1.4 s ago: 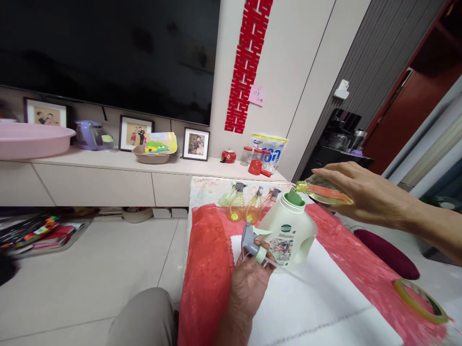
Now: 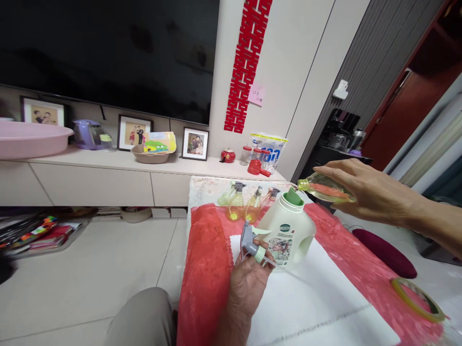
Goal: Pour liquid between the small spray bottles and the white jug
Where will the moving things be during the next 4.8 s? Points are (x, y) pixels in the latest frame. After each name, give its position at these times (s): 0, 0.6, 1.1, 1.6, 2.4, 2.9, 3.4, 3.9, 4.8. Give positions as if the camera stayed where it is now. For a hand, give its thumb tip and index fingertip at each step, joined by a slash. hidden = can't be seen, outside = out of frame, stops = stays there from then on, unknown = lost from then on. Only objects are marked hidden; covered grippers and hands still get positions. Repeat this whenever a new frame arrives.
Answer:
right hand: (331, 195)/(314, 171) (331, 196)/(313, 171) (328, 195)/(312, 171) (329, 194)/(313, 171) (327, 192)/(312, 171) (323, 192)/(310, 172) (324, 191)/(308, 173) (326, 191)/(308, 172) (324, 186)/(306, 172)

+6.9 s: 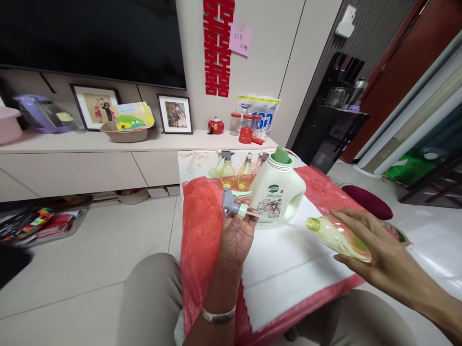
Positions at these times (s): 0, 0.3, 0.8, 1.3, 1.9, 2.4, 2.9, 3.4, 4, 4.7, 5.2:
translucent yellow spray bottle: (341, 238) (326, 242) (305, 238) (297, 238) (291, 241) (285, 237) (285, 237) (291, 243) (294, 239) (290, 241) (247, 238)
grey and green trigger spray head: (233, 205) (237, 206) (252, 212) (252, 213) (243, 208) (240, 207) (240, 211) (249, 217) (254, 208) (261, 210) (216, 206)
left hand: (240, 214)/(237, 202) (245, 216)/(240, 202) (264, 226)/(258, 211) (263, 228)/(259, 211) (256, 222)/(249, 208) (252, 220)/(246, 206) (250, 225)/(248, 208) (258, 233)/(257, 216) (264, 223)/(256, 204) (271, 228)/(265, 210) (256, 244)/(236, 212)
right hand: (342, 250)/(332, 214) (328, 253)/(319, 221) (302, 253)/(303, 216) (294, 254)/(298, 212) (321, 246)/(308, 209) (319, 235)/(293, 213) (310, 255)/(292, 221) (313, 250)/(300, 222) (315, 230)/(280, 220) (300, 230)/(269, 239) (288, 249)/(269, 250)

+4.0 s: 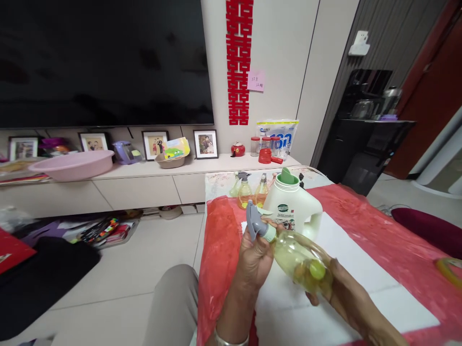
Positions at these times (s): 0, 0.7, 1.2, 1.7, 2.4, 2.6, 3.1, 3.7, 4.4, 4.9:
translucent yellow spray bottle: (302, 261) (297, 262) (254, 254) (253, 228) (253, 210) stops
grey and green trigger spray head: (258, 224) (263, 227) (226, 221) (241, 203) (251, 191) stops
left hand: (267, 239)/(264, 222) (273, 244)/(272, 228) (263, 261)/(248, 229) unknown
right hand: (328, 254)/(295, 241) (315, 254)/(282, 261) (299, 273)/(283, 274) (336, 231)/(333, 226) (335, 237)/(332, 231) (334, 236)/(331, 231) (330, 239)/(326, 243) (315, 261)/(311, 290) (304, 253)/(305, 286) (303, 254)/(304, 288)

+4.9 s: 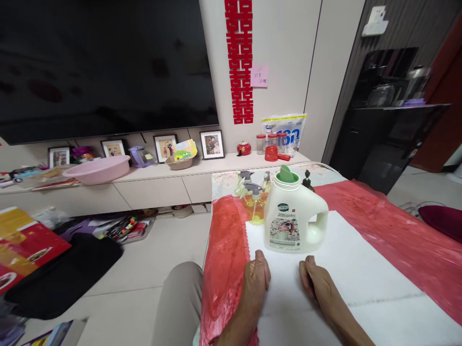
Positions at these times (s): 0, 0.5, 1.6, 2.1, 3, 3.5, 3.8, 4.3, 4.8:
translucent yellow spray bottle: (256, 209) (256, 209) (256, 209) (256, 209) (249, 212) (245, 214) (256, 230) (289, 278) (292, 294)
grey and green trigger spray head: (253, 188) (253, 188) (253, 188) (253, 188) (241, 194) (236, 197) (245, 208) (272, 237) (273, 238)
right hand: (306, 255)/(308, 290) (305, 255)/(308, 291) (302, 256)/(307, 291) (298, 262)/(304, 290) (306, 271)/(303, 290) (300, 276)/(300, 290) (298, 282)/(289, 273) (303, 312)/(281, 251) (313, 320)/(280, 256)

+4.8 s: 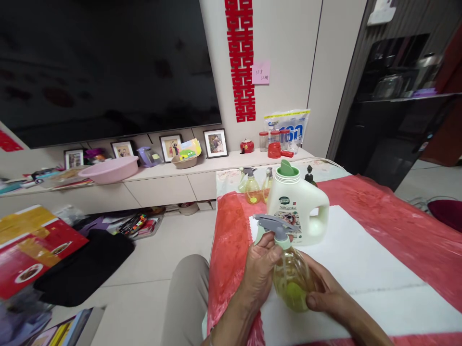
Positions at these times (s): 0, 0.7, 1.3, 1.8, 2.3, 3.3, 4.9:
translucent yellow spray bottle: (292, 279) (292, 270) (295, 288) (307, 289) (326, 293) (292, 259) (283, 248)
grey and green trigger spray head: (274, 228) (265, 225) (261, 239) (219, 208) (254, 208) (255, 213) (255, 213)
white jug with green spout: (295, 208) (295, 208) (295, 208) (295, 208) (295, 208) (295, 208) (379, 210)
left hand: (284, 246)/(287, 233) (282, 240)/(269, 219) (273, 250)/(279, 238) (224, 206)/(229, 207) (260, 214)/(251, 218) (309, 287)/(281, 233) (294, 267)/(275, 231)
right hand: (311, 302)/(282, 246) (303, 292)/(284, 241) (320, 304)/(276, 256) (332, 309)/(293, 259) (364, 314)/(301, 260) (329, 257)/(317, 240) (428, 215)/(426, 206)

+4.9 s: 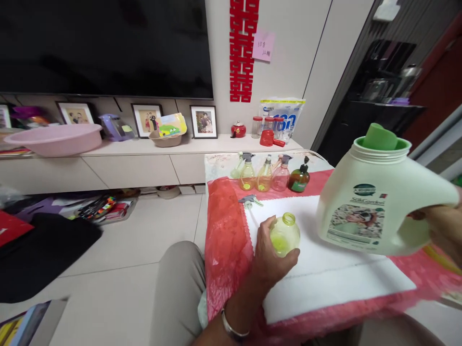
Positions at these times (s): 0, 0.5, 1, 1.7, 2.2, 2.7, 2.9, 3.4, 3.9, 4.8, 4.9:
white jug with green spout: (379, 202) (391, 224) (403, 247) (386, 244) (377, 242) (374, 240) (373, 239) (371, 237) (370, 235) (366, 231) (366, 230)

